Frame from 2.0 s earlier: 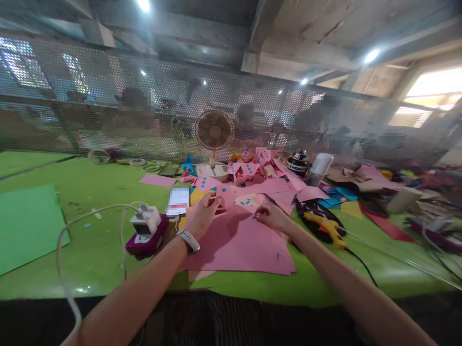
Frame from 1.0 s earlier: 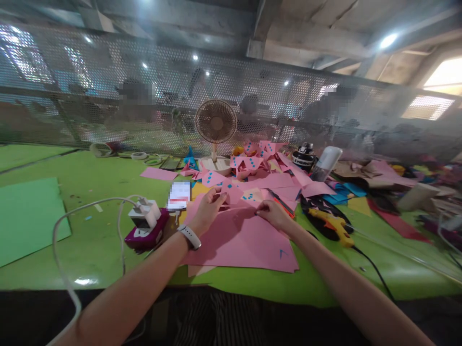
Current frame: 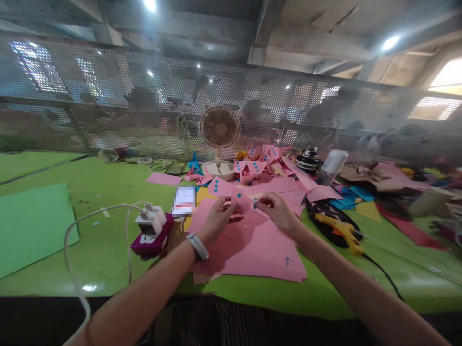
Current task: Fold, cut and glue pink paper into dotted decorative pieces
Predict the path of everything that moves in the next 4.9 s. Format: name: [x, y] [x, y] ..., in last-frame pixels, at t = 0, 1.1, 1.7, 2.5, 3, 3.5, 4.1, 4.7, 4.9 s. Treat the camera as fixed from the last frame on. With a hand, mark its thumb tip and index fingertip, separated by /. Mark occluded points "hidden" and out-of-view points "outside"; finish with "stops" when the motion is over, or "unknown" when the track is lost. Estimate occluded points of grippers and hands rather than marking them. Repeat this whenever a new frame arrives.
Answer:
small blue paper diamond: [256, 202] [245, 199] [244, 199] hidden hidden hidden hidden hidden hidden
left hand: [241, 203]/[237, 203] [247, 207]/[243, 205] [247, 207]/[243, 206] [245, 207]/[244, 205] [243, 206]/[242, 209] stops
right hand: [255, 203]/[257, 205] [246, 200]/[247, 202] [248, 197]/[248, 196] [245, 205]/[246, 208] stops

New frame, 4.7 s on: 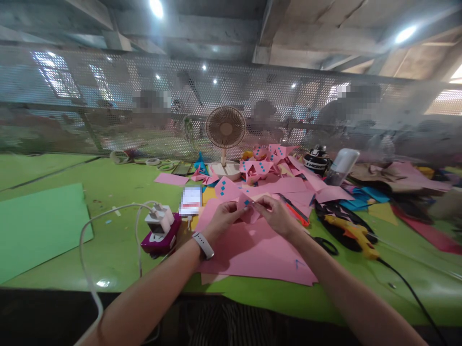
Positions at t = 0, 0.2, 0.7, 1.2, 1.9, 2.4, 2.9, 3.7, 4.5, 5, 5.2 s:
folded pink paper with blue diamonds: [237, 195] [237, 195] [237, 195] [244, 193] [229, 186] stops
yellow hot glue gun: [354, 232] [354, 232] [354, 232] [354, 232] hidden hidden [373, 220] [275, 204] [272, 208] stops
left hand: [250, 208]/[251, 209] [249, 209]/[251, 209] [250, 210]/[251, 210] [247, 206]/[248, 211] [238, 196]/[239, 197] [238, 196]/[238, 196] [239, 198]/[240, 198] stops
right hand: [254, 205]/[252, 208] [254, 205]/[253, 208] [254, 204]/[254, 208] [258, 200]/[258, 204] [311, 212]/[311, 216] unknown

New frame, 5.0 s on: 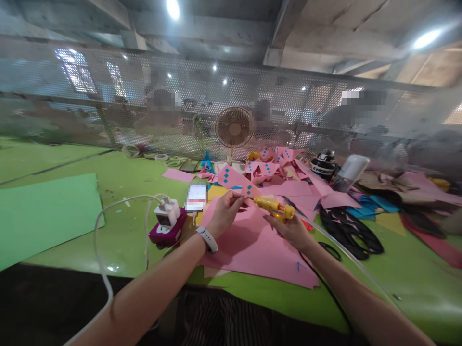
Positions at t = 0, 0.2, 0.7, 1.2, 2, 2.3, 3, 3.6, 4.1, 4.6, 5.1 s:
yellow hot glue gun: [276, 209] [276, 208] [276, 208] [276, 209] [276, 208] [276, 208] [277, 208] [276, 208] [296, 199] [345, 212] [354, 229]
right hand: [264, 217]/[268, 219] [264, 217]/[268, 220] [265, 217]/[266, 217] [265, 217]/[264, 215] [265, 217]/[265, 217] [265, 217]/[264, 213] [265, 217]/[265, 215] [265, 218]/[264, 212] [289, 200]/[283, 209] [344, 210]/[332, 210] [351, 220]/[355, 235]

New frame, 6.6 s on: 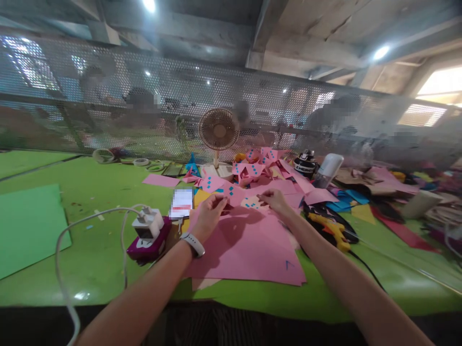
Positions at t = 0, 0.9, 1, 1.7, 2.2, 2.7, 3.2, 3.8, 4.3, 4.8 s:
folded pink paper with blue diamonds: [222, 188] [215, 188] [216, 189] [218, 190] [224, 190] [226, 190] [232, 192] [234, 195] stops
small blue paper diamond: hidden hidden hidden hidden [256, 205] [256, 205] [252, 207] [251, 207] [245, 210] hidden
left hand: [230, 199]/[228, 201] [224, 197]/[222, 198] [224, 197]/[222, 198] [227, 198]/[225, 201] [230, 200]/[229, 202] [232, 201]/[230, 202] [238, 204]/[235, 204] [241, 207]/[237, 208] stops
right hand: [256, 195]/[259, 199] [246, 195]/[250, 200] [245, 196]/[248, 199] [252, 199]/[256, 199] [260, 203]/[257, 199] [261, 202]/[258, 197] [254, 205]/[253, 202] [252, 206]/[251, 201] [250, 210]/[246, 208] [251, 208]/[259, 191]

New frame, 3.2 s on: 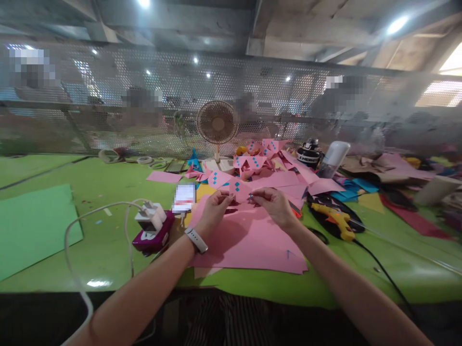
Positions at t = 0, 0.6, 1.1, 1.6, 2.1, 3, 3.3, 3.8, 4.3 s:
left hand: [236, 196]/[233, 196] [239, 198]/[236, 200] [241, 200]/[238, 202] stops
right hand: [253, 197]/[251, 193] [251, 198]/[249, 192] [249, 201]/[244, 200] [250, 199]/[258, 182] [249, 200]/[254, 184] [249, 200]/[253, 188] [252, 198]/[252, 194] [247, 203]/[249, 199] [249, 201]/[250, 200]

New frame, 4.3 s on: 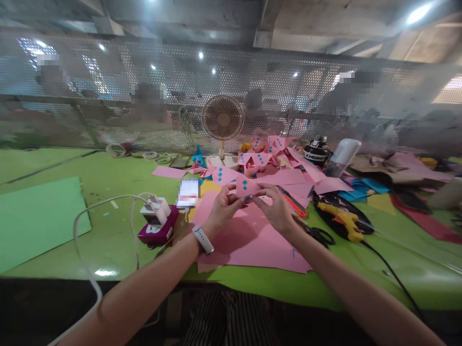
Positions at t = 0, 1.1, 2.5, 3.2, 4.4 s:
folded pink paper with blue diamonds: [235, 182] [240, 183] [240, 185] [238, 183] [254, 171]
left hand: [249, 199]/[243, 187] [251, 200]/[250, 191] [251, 201]/[249, 196] [249, 199]/[245, 196] [245, 195]/[243, 182]
right hand: [253, 197]/[254, 197] [255, 197]/[255, 199] [256, 199]/[254, 197] [254, 195]/[255, 194] [269, 183]/[268, 183]

